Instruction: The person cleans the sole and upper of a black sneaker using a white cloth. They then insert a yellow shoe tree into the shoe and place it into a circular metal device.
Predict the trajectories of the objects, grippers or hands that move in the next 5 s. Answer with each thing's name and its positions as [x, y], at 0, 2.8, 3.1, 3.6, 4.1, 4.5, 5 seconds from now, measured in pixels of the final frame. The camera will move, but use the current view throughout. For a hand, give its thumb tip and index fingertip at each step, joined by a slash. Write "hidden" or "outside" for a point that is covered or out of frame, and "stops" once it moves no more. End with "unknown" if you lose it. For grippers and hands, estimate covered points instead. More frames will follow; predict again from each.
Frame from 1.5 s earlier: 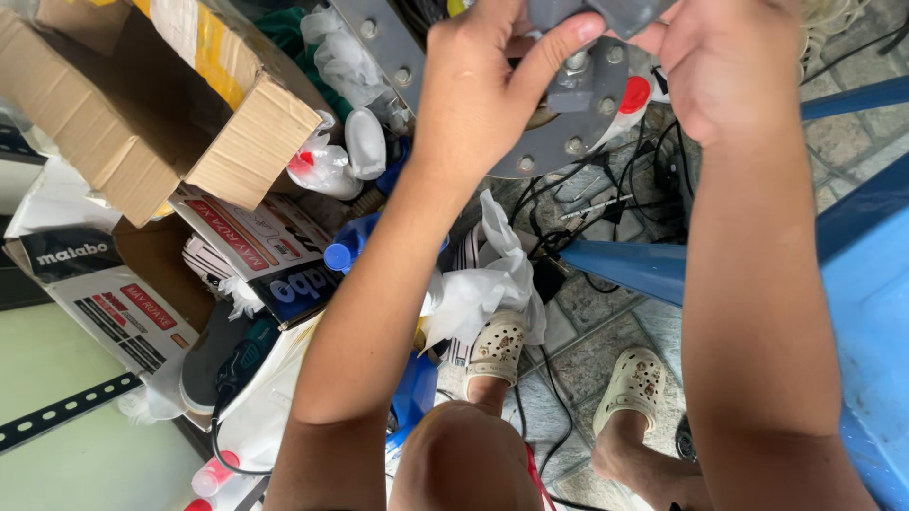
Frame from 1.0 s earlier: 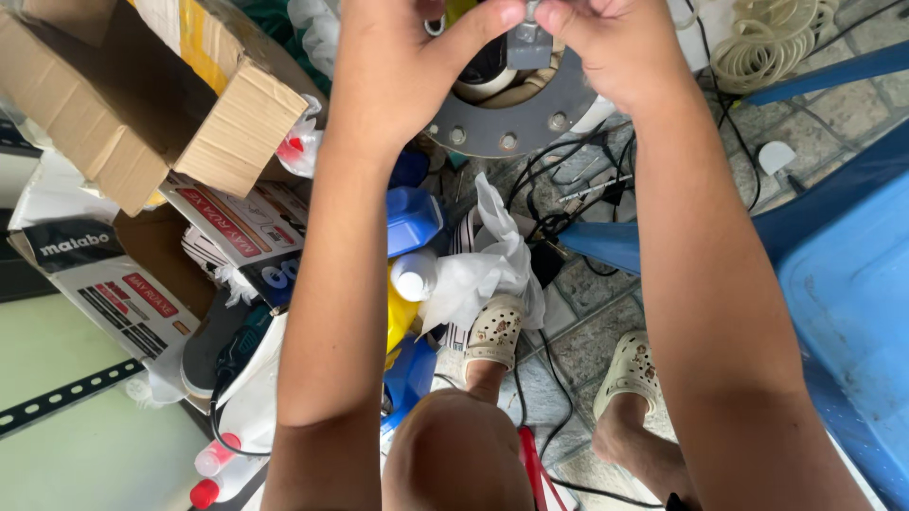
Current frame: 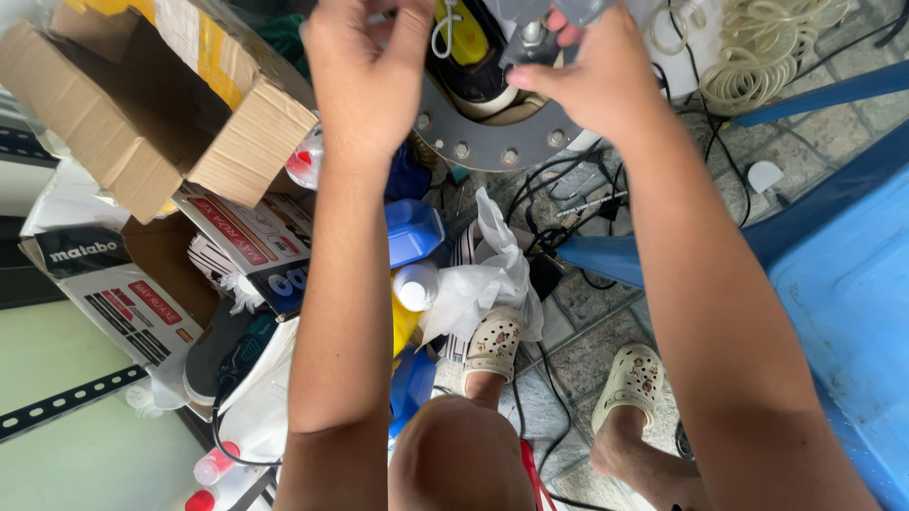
gray metal press block with threaded rod: [530, 47] [507, 74] [519, 83] [544, 48] [531, 67] [525, 65] [528, 58]
left hand: outside [502, 123]/[461, 13] [520, 48]/outside [468, 38]/outside [469, 41]/[465, 1] [472, 41]/[468, 4] [470, 44]/[466, 10]

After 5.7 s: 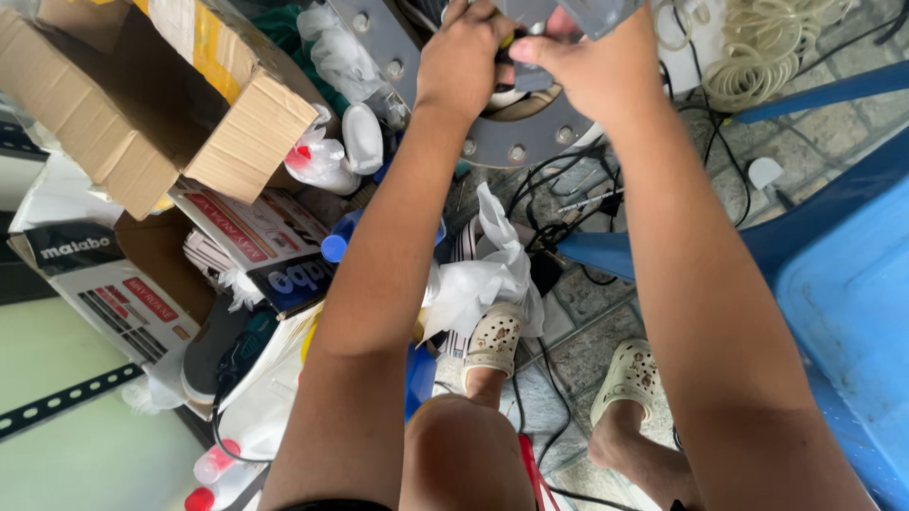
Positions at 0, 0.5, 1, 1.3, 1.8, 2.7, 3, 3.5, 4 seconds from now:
gray metal press block with threaded rod: [533, 62] [545, 58] [541, 77] [540, 61] [553, 57] [546, 40] [534, 66] [535, 59] [533, 48]
left hand: [504, 70]/[520, 19] [531, 100]/[517, 2] [543, 119]/[527, 30] [576, 79]/[531, 34] [515, 52]/[506, 14] outside outside outside/[486, 2] [523, 25]/[484, 17]
right hand: [530, 46]/[559, 33] [561, 40]/[575, 23] [540, 47]/[561, 42] [552, 48]/[568, 35] [552, 52]/[564, 24] [541, 29]/[557, 21] [543, 50]/[543, 28] [613, 12]/outside [600, 26]/[615, 8]

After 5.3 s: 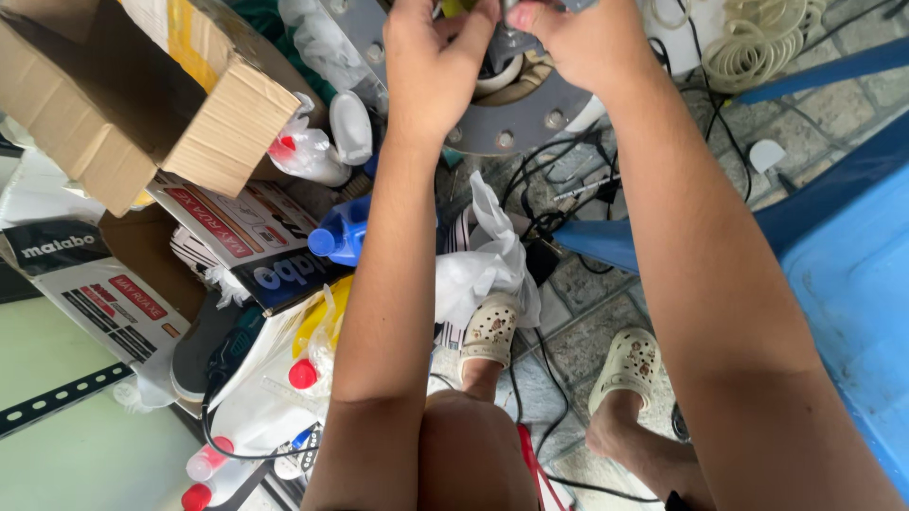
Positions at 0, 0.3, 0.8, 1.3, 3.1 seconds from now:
gray metal press block with threaded rod: [511, 35] [515, 39] [523, 45] [529, 54] [519, 55]
left hand: [484, 0]/outside outside outside outside [501, 38]/[467, 33]
right hand: [515, 10]/outside [515, 15]/[527, 2] [526, 22]/[527, 11] [525, 32]/[547, 12] [523, 38]/[517, 29]

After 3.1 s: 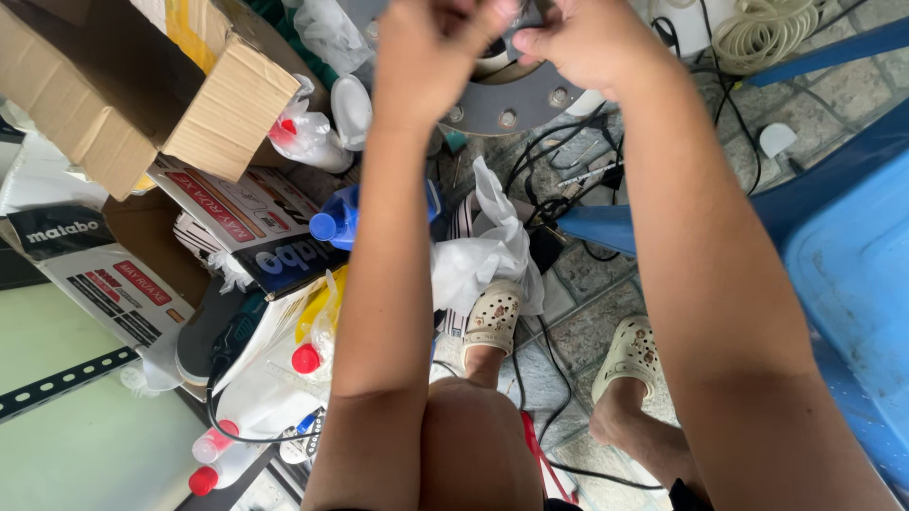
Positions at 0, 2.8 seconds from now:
gray metal press block with threaded rod: [523, 34] [518, 10]

